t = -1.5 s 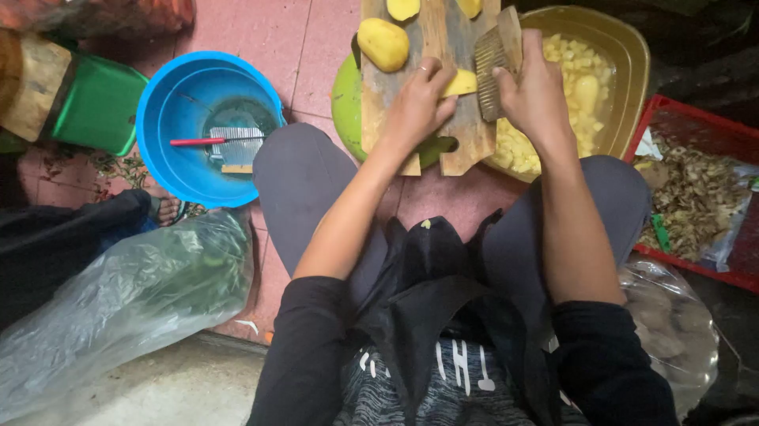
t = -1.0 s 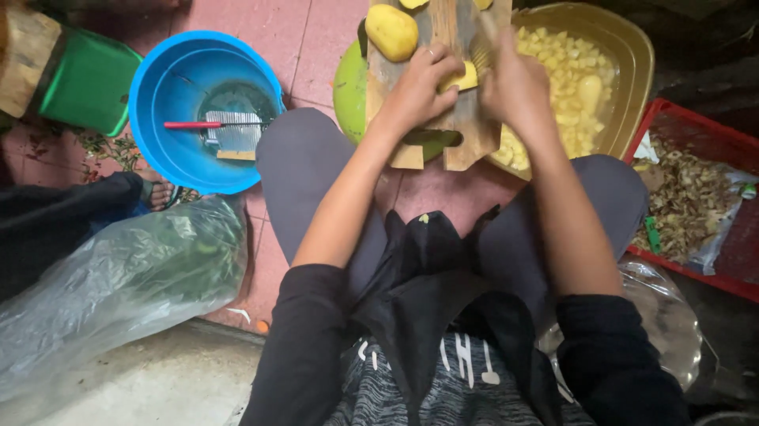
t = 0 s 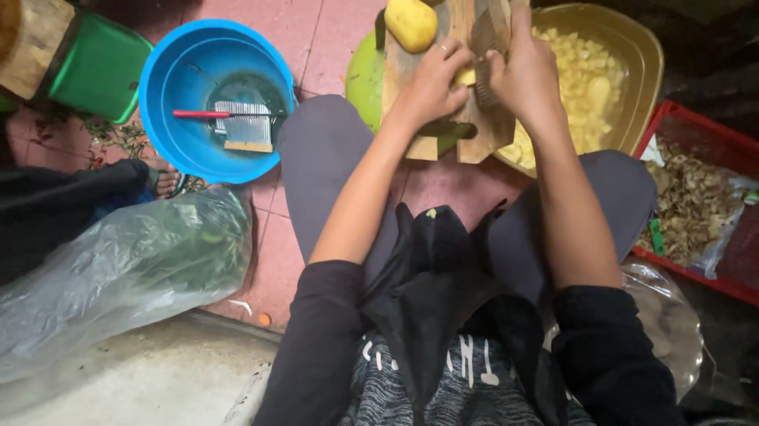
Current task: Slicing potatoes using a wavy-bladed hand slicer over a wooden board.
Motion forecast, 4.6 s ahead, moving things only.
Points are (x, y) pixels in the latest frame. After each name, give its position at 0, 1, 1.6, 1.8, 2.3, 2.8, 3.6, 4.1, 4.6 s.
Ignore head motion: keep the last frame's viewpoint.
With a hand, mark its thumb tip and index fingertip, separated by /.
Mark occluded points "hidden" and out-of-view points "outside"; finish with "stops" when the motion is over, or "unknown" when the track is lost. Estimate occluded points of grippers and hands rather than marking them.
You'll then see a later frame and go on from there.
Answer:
wavy-bladed slicer with wooden handle: (492, 41) (495, 61) (484, 81) (470, 67) (627, 36) (551, 50) (493, 22) (501, 27) (474, 22)
small peeled potato piece: (465, 76) (461, 78) (458, 82) (523, 47) hidden hidden hidden hidden hidden
rounded peeled potato piece: hidden hidden hidden hidden hidden (477, 79) (475, 70) (472, 66) (467, 64)
left hand: (465, 88)/(470, 59) (459, 96)/(457, 62) (449, 85)/(452, 69) (431, 5)/outside outside (466, 95)/(467, 53) (471, 77)/(480, 47) (466, 73)/(468, 47) (464, 72)/(465, 51)
right hand: (494, 53)/outside (497, 65)/(519, 33) (486, 85)/(503, 52) (476, 69)/(493, 40) (622, 41)/(661, 19) (552, 55)/(581, 29) (495, 51)/(512, 17) (498, 40)/outside (478, 54)/(490, 22)

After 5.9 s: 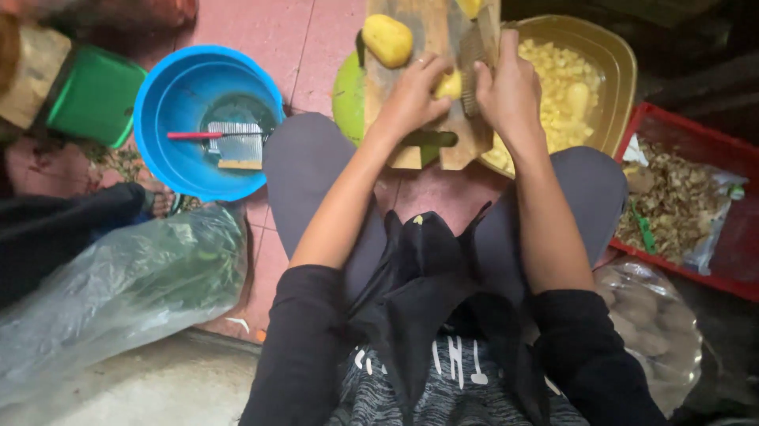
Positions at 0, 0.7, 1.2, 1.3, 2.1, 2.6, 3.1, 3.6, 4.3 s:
wavy-bladed slicer with wooden handle: (478, 57) (472, 55) (462, 40) (464, 49) (554, 56) (583, 52) (547, 65) (471, 52) (508, 56)
large peeled potato chunk: (387, 39) (387, 39) (387, 39) (387, 39) (412, 6) (394, 10) (418, 9) stops
oval potato slice: hidden hidden hidden hidden hidden hidden (438, 74) (444, 78) (433, 51)
left hand: (447, 97)/(450, 66) (440, 92)/(441, 71) (440, 99)/(442, 75) (437, 94)/(438, 76) (424, 26)/outside (411, 25)/outside (444, 104)/(420, 41) (434, 71)/(422, 58) (447, 70)/(421, 31)
right hand: (480, 64)/(500, 39) (475, 57)/(493, 25) (462, 62)/(478, 31) (465, 60)/(482, 33) (553, 55)/(579, 34) (588, 59)/(607, 40) (548, 65)/(576, 48) (476, 52)/(498, 19) (510, 54)/(530, 38)

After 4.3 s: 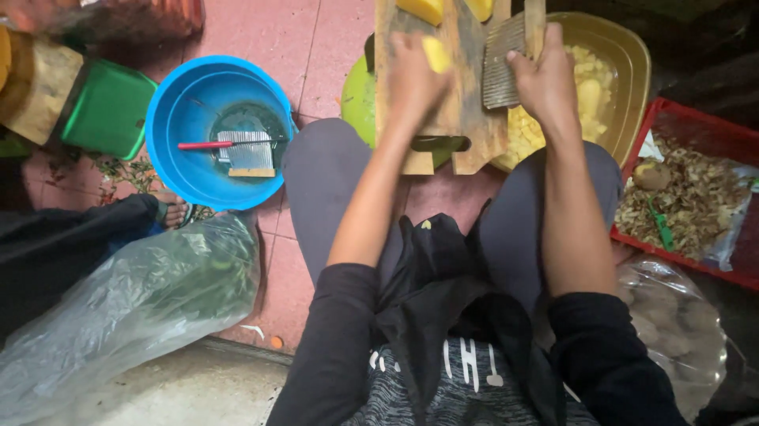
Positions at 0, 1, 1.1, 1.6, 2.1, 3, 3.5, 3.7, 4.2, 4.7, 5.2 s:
wavy-bladed slicer with wooden handle: (511, 54) (497, 60) (482, 56) (454, 47) (464, 45) (481, 39) (480, 55) (473, 44) (464, 43) (450, 32) (460, 47)
thick potato slice: hidden (454, 89) (455, 84) (453, 88) (454, 77) (459, 69) (459, 63) (457, 72) (448, 64) (447, 74) hidden
oval potato slice: (435, 54) (401, 34) (401, 34) (401, 34) (401, 34) (401, 34) (401, 34) (401, 34) (401, 34) (401, 34) (399, 11)
left hand: (450, 72)/(422, 35) (450, 95)/(452, 80) (452, 93)/(453, 80) (457, 93)/(450, 72) (440, 85)/(446, 69) (453, 86)/(452, 60) (451, 81)/(457, 53) (453, 83)/(457, 54) (440, 76)/(441, 53) (447, 84)/(447, 60) (395, 24)/(390, 6)
right hand: (513, 53)/(533, 36) (503, 54)/(530, 21) (487, 51)/(509, 18) (459, 61)/(467, 21) (472, 50)/(484, 22) (484, 51)/(499, 20) (491, 50)/(502, 30) (480, 53)/(493, 28) (469, 52)/(473, 27) (459, 56)/(466, 17) (464, 45)/(481, 24)

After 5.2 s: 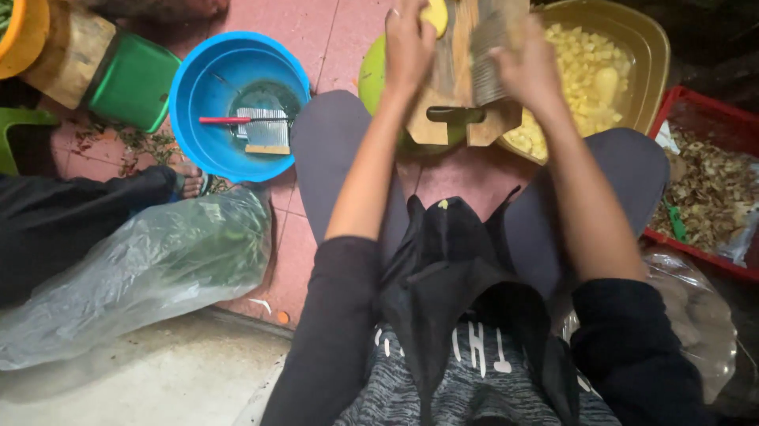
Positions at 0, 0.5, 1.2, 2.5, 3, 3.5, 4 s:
wavy-bladed slicer with wooden handle: (493, 53) (575, 41) (493, 55) (483, 48) (468, 37) (544, 45) (587, 50)
oval potato slice: (434, 15) (464, 68) (471, 87) (474, 89) (462, 70) (477, 80) (482, 75)
left hand: (429, 29)/(425, 11) (462, 68)/(458, 38) (473, 84)/(478, 57) (474, 77)/(471, 62) (462, 81)/(460, 67) (459, 72)/(457, 59) (490, 106)/(491, 50)
right hand: (497, 51)/(516, 31) (572, 44)/(597, 23) (498, 53)/(515, 17) (493, 47)/(504, 25) (478, 65)/(491, 33) (556, 29)/(579, 3) (591, 54)/(608, 38)

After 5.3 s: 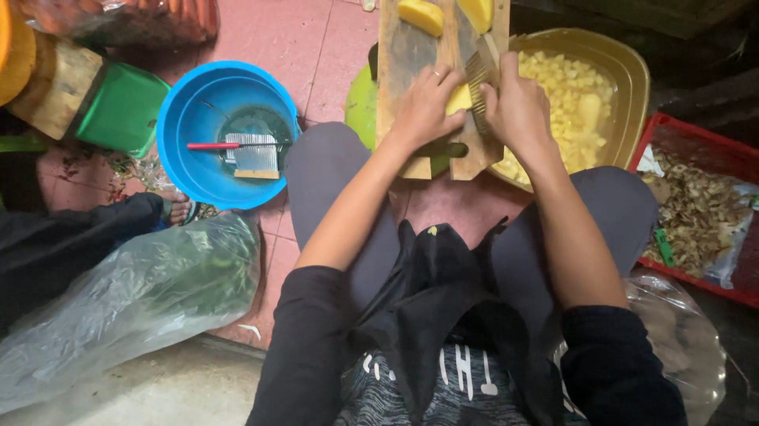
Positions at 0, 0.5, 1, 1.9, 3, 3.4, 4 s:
wavy-bladed slicer with wooden handle: (483, 78) (473, 70) (468, 66) (456, 61) (582, 53) (591, 53) (590, 52)
large peeled potato chunk: (421, 15) (421, 15) hidden hidden outside outside (411, 14)
left hand: (460, 112)/(462, 77) (456, 110)/(456, 75) (454, 113)/(454, 81) (444, 110)/(442, 84) (436, 15)/outside (423, 9)/outside outside
right hand: (486, 85)/(505, 64) (477, 91)/(493, 61) (471, 90)/(486, 65) (463, 86)/(476, 57) (580, 55)/(608, 45) (593, 55)/(621, 47) (590, 54)/(619, 46)

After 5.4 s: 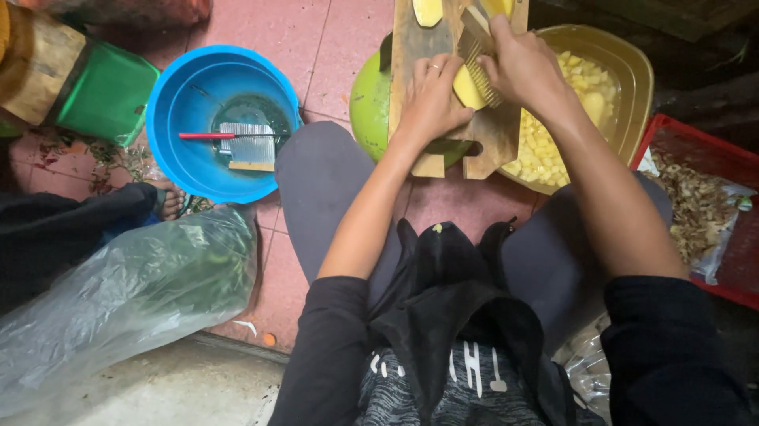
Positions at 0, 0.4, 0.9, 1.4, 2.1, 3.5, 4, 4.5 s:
wavy-bladed slicer with wooden handle: (477, 50) (466, 54) (490, 64) (462, 36) (516, 57) (600, 60) (537, 50) (501, 41)
long potato slice: (471, 86) (463, 93) (467, 90) (466, 92) (478, 110) (484, 78) (494, 81) (483, 86)
left hand: (466, 111)/(458, 59) (460, 117)/(451, 68) (461, 115)/(453, 79) (459, 109)/(457, 71) (452, 106)/(445, 77) (476, 97)/(481, 43) (485, 105)/(489, 58) (480, 102)/(486, 61)
right hand: (482, 59)/(497, 33) (476, 73)/(482, 53) (486, 62)/(505, 37) (463, 57)/(479, 24) (517, 46)/(545, 12) (607, 62)/(632, 43) (537, 55)/(559, 32) (504, 48)/(524, 20)

